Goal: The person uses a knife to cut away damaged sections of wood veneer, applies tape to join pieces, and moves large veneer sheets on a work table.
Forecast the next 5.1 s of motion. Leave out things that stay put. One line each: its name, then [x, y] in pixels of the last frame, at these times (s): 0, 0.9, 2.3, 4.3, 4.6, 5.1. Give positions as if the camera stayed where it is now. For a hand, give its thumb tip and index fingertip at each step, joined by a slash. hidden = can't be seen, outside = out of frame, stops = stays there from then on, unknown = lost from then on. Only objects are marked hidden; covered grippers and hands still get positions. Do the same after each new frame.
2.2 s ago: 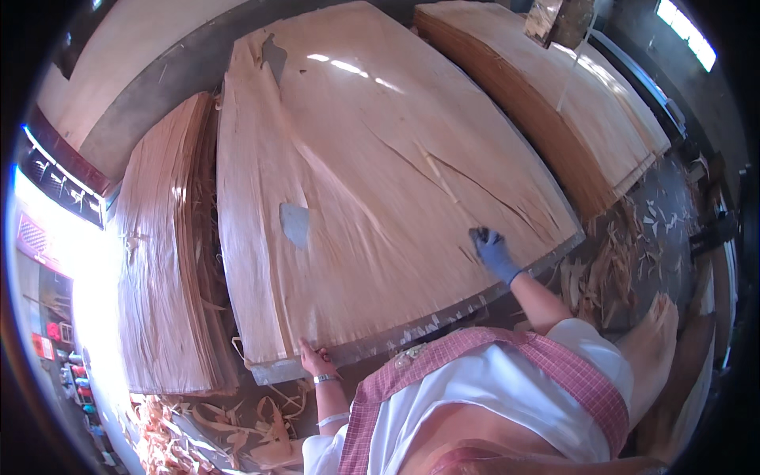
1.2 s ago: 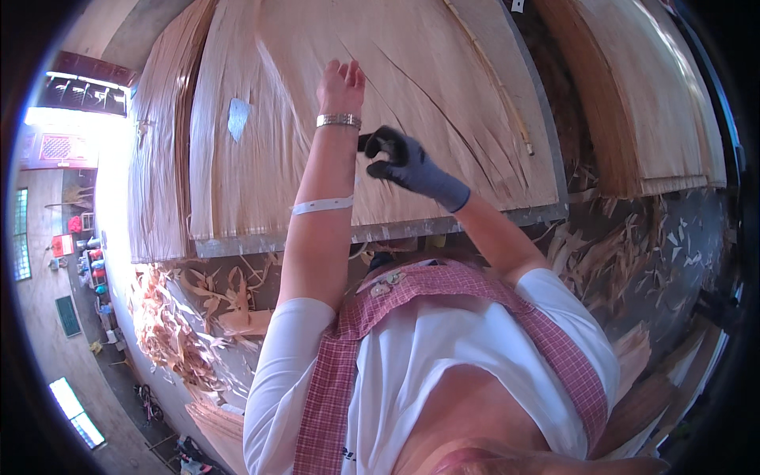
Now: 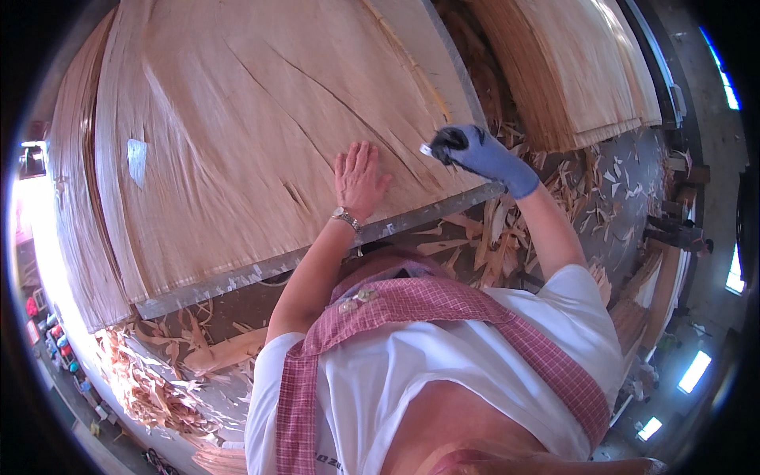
small knife: hidden [367, 84] [264, 54] [340, 107] [386, 118] [386, 123]
short white perforated tape strip: [427, 150] [362, 101] [296, 63] [332, 123] [381, 139] [388, 140]
left hand: [385, 175]/[374, 147] [369, 116]/[340, 106] [274, 79]/[256, 71] [322, 152]/[309, 121] [337, 146]/[320, 127] [395, 154]/[380, 139]
right hand: [434, 152]/[440, 140] [373, 101]/[378, 98] [267, 68]/[271, 68] [341, 122]/[345, 121] [388, 129]/[390, 133] [387, 135]/[391, 129]

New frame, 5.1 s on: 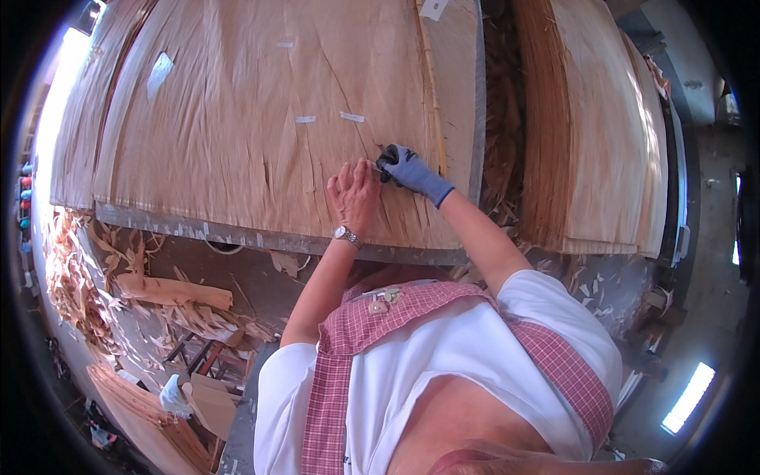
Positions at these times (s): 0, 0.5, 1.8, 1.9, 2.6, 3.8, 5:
small knife: [384, 151] [370, 167] [409, 158] [410, 148] hidden hidden hidden
short white perforated tape strip: [376, 167] hidden [391, 162] stops
long white perforated tape strip: [435, 8] [435, 8] [435, 8] [435, 8] hidden [314, 278] [252, 235]
left hand: [377, 184]/[369, 162] [378, 187]/[372, 169] [377, 177]/[372, 147] [367, 165]/[360, 139] [497, 83]/[501, 99] [285, 285]/[281, 286] [123, 287]/[121, 291]
right hand: [379, 162]/[386, 159] [382, 167]/[379, 157] [397, 166]/[414, 153] [403, 158]/[423, 150] unknown

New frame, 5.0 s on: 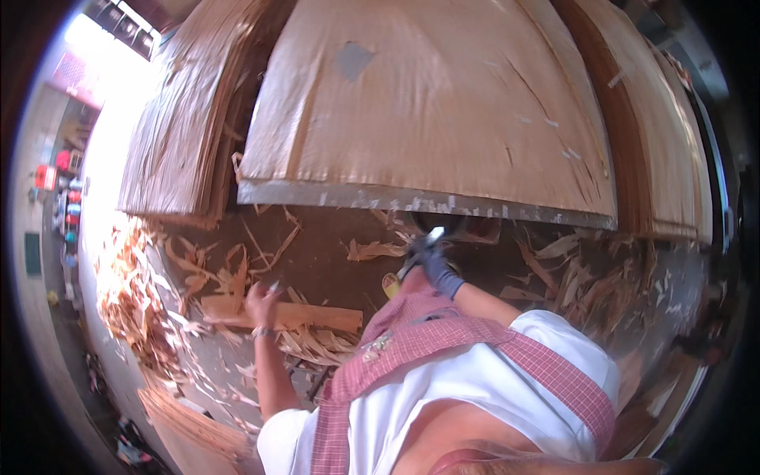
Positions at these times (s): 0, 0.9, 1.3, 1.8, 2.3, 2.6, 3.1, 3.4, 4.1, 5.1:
small knife: hidden hidden [136, 332] [251, 268] [261, 275] [248, 266] [214, 244] [184, 221] hidden hidden
long white perforated tape strip: [435, 235] [201, 320] [148, 350] outside stops
long reddish veneer strip: [287, 315] [287, 315] [287, 315] [279, 316] [221, 328] [148, 298] [139, 227] [196, 197] [325, 87] [374, 70]
left hand: [273, 291]/[269, 296] [209, 335]/[207, 340] [247, 346]/[247, 348] [271, 327]/[269, 339] [206, 334]/[207, 334] [124, 311]/[126, 309] [93, 255]/[99, 243] [136, 175]/[148, 169] [294, 6]/[303, 3] [333, 54]/[342, 51]
right hand: [411, 247]/[409, 241] [216, 324]/[215, 327] [145, 343]/[150, 351] [254, 264]/[248, 266] [265, 273]/[258, 271] [172, 264]/[169, 253] [135, 228]/[139, 217] [179, 224]/[188, 212] [333, 175]/[342, 178] [378, 127]/[385, 136]

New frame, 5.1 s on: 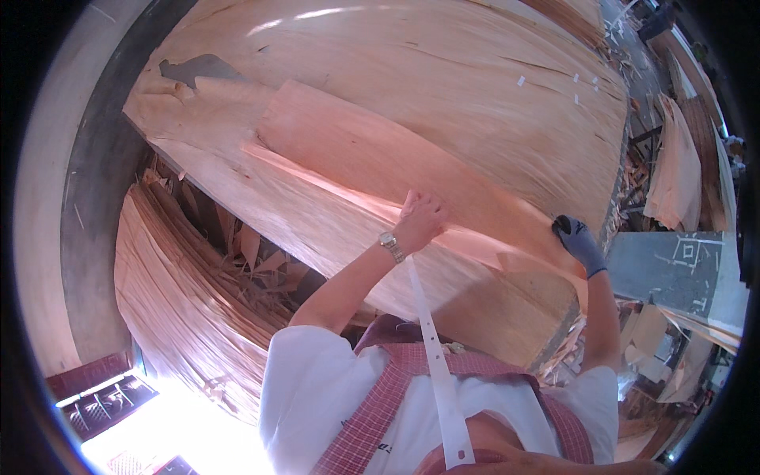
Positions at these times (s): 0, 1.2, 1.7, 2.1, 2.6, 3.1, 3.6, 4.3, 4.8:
small knife: hidden [492, 198] [427, 190] [482, 247] [494, 192] [485, 180] [549, 266] [507, 328] [513, 214]
long reddish veneer strip: [410, 184] [426, 215] [421, 213] [421, 213] [421, 213] [421, 213] [421, 213] [420, 237] [378, 227]
oval veneer patch: hidden hidden hidden hidden hidden hidden [496, 220] [496, 220] [464, 205]
left hand: [447, 230]/[446, 218] [419, 195]/[416, 168] [415, 179]/[412, 153] [435, 185]/[411, 152] [437, 181]/[411, 144] [433, 186]/[418, 145] [426, 184]/[416, 139] [425, 177]/[440, 127] [390, 193]/[398, 177]
right hand: [556, 226]/[558, 222] [494, 215]/[496, 199] [436, 214]/[439, 197] [491, 258]/[490, 248] [504, 202]/[502, 194] [494, 192]/[496, 181] [551, 272]/[555, 267] [513, 340]/[513, 327] [512, 229]/[518, 221]

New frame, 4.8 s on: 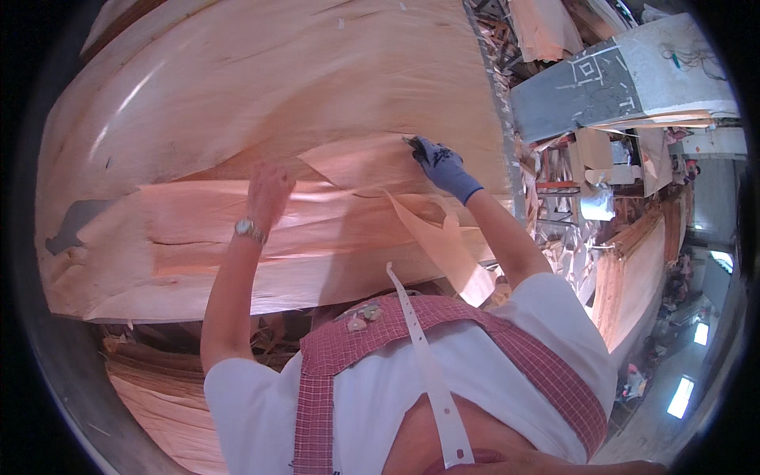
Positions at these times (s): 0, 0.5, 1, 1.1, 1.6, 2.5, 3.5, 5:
small knife: [411, 141] [425, 137] [400, 140] [396, 140] [375, 143] [414, 168] [319, 138] [262, 150]
long white perforated tape strip: [423, 354] [423, 354] [406, 387] [365, 238] [362, 234] [393, 230] [363, 211] [367, 184]
oval veneer patch: [362, 164] [378, 163] [385, 165] stops
left hand: [294, 199]/[291, 180] [337, 172]/[340, 155] [333, 167]/[337, 153] [333, 170]/[338, 156] [341, 160]/[354, 137] [383, 163]/[385, 144] [307, 180]/[303, 158] [236, 185]/[231, 155]
right hand: [418, 154]/[419, 143] [418, 150]/[414, 139] [427, 302]/[398, 275] [381, 202]/[371, 195] [370, 156]/[375, 160] [415, 184]/[415, 183] [315, 156]/[316, 161] [252, 166]/[270, 161]

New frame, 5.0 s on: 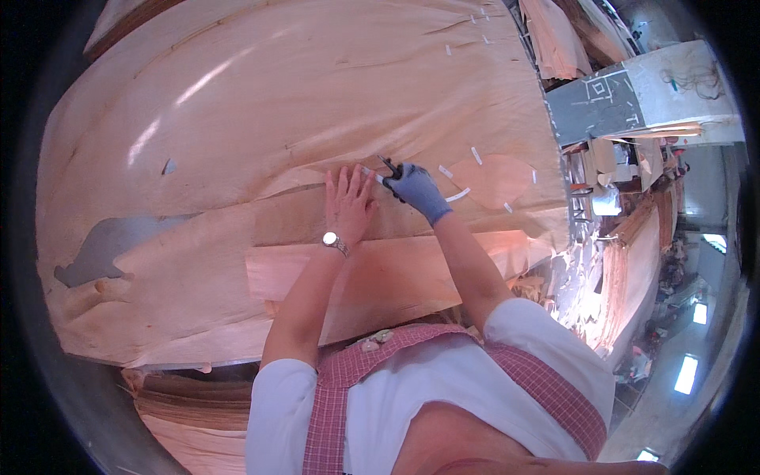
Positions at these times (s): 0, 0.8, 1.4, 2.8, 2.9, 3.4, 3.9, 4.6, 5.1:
small knife: [389, 165] [336, 167] [330, 158] [252, 169] [253, 166] [227, 153] [183, 156] [188, 168] [184, 168]
large cracked veneer sheet: [309, 137] [309, 137] [309, 137] [309, 137] [309, 137] [309, 137] [174, 200] [169, 193] [165, 200]
long white perforated tape strip: [455, 196] [364, 218] [374, 206] [294, 213] [295, 211] [251, 204] [213, 211] [187, 194] [182, 196]
left hand: [374, 201]/[372, 169] [320, 218]/[296, 179] [321, 217]/[318, 188] [204, 221]/[182, 204] [197, 222]/[172, 208] [185, 196]/[159, 190] [147, 229]/[139, 218] [150, 199]/[135, 183] [146, 191]/[131, 182]
right hand: [382, 181]/[396, 176] [340, 185]/[339, 187] [335, 172]/[342, 166] [256, 183]/[259, 185] [258, 184]/[261, 186] [228, 178]/[231, 178] [187, 183]/[193, 184] [192, 189]/[199, 192] [187, 192]/[193, 194]

